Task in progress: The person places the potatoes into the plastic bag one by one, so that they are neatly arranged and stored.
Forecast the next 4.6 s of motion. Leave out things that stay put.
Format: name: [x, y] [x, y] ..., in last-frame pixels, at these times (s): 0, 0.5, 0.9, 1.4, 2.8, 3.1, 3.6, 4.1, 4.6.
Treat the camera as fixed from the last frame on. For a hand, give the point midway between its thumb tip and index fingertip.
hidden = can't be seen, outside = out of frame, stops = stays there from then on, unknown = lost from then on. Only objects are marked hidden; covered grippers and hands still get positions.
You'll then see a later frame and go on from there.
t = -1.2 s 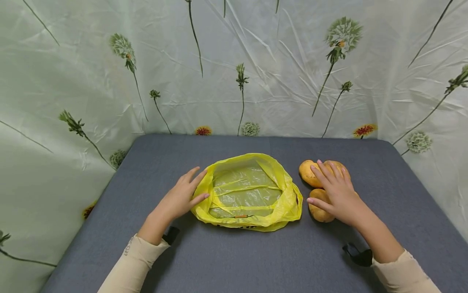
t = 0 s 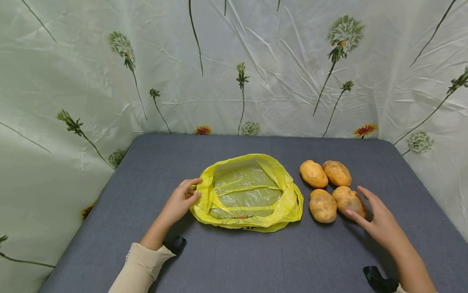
yellow-brown potato: [349, 202] [349, 202] [349, 202] [353, 198] [296, 173] [277, 172] [254, 173] [241, 176] [235, 177]
right hand: [353, 198] [354, 203] [354, 204] [359, 202] [302, 178] [282, 177] [257, 176] [243, 178] [236, 178]

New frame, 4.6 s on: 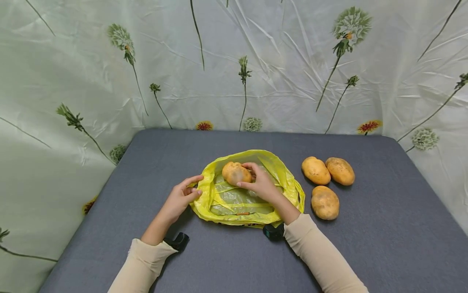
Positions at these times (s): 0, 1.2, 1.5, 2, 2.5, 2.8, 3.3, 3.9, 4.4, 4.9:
right hand: [237, 174] [237, 172] [245, 171] [268, 171] [298, 179] [316, 187] [329, 197] [327, 202] [327, 202] [326, 198]

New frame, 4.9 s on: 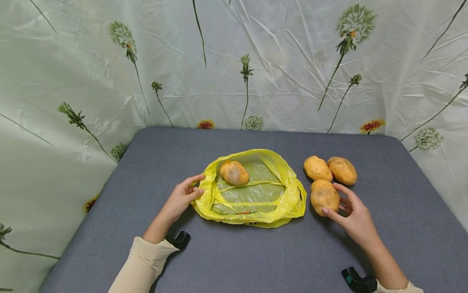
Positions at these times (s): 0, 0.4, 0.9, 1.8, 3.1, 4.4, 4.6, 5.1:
yellow-brown potato: [325, 198] [317, 189] [298, 179] [268, 169] [258, 168] stops
right hand: [328, 198] [320, 190] [301, 180] [267, 169] [258, 167] [286, 157] [297, 157] [323, 161]

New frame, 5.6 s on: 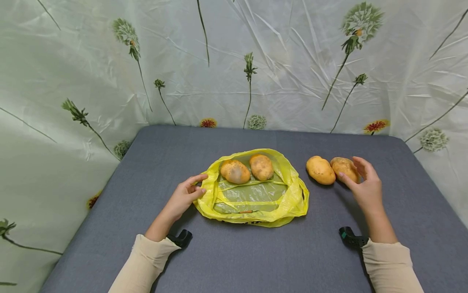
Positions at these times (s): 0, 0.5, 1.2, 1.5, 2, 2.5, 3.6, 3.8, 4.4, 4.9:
yellow-brown potato: [344, 170] [345, 171] [348, 170] [348, 166] [341, 162] [325, 160] [268, 179] [256, 183] [236, 193] [230, 197]
right hand: [347, 166] [350, 171] [354, 172] [354, 170] [347, 166] [331, 165] [272, 183] [260, 186] [237, 195] [230, 199]

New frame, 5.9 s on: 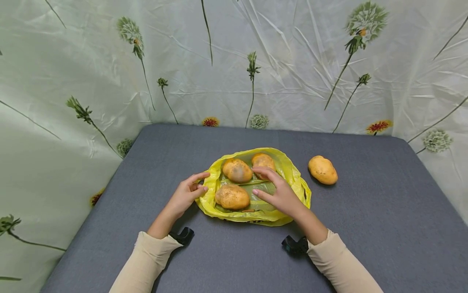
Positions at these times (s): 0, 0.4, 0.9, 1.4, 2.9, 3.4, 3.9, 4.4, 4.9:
yellow-brown potato: [322, 170] [322, 170] [322, 170] [322, 170] [323, 170] [324, 166] [317, 162] [301, 167] [281, 177]
right hand: [252, 181] [277, 173] [307, 169] [320, 169] [327, 172] [328, 170] [323, 167] [307, 173] [286, 183]

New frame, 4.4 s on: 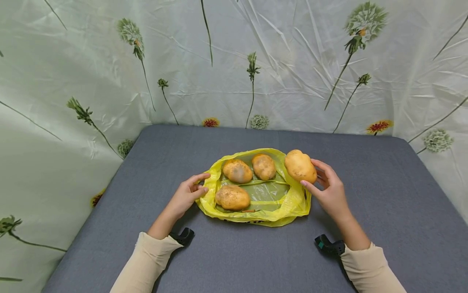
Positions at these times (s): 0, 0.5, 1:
yellow-brown potato: [301, 167] [281, 177] [269, 189]
right hand: [307, 173] [286, 183] [272, 192]

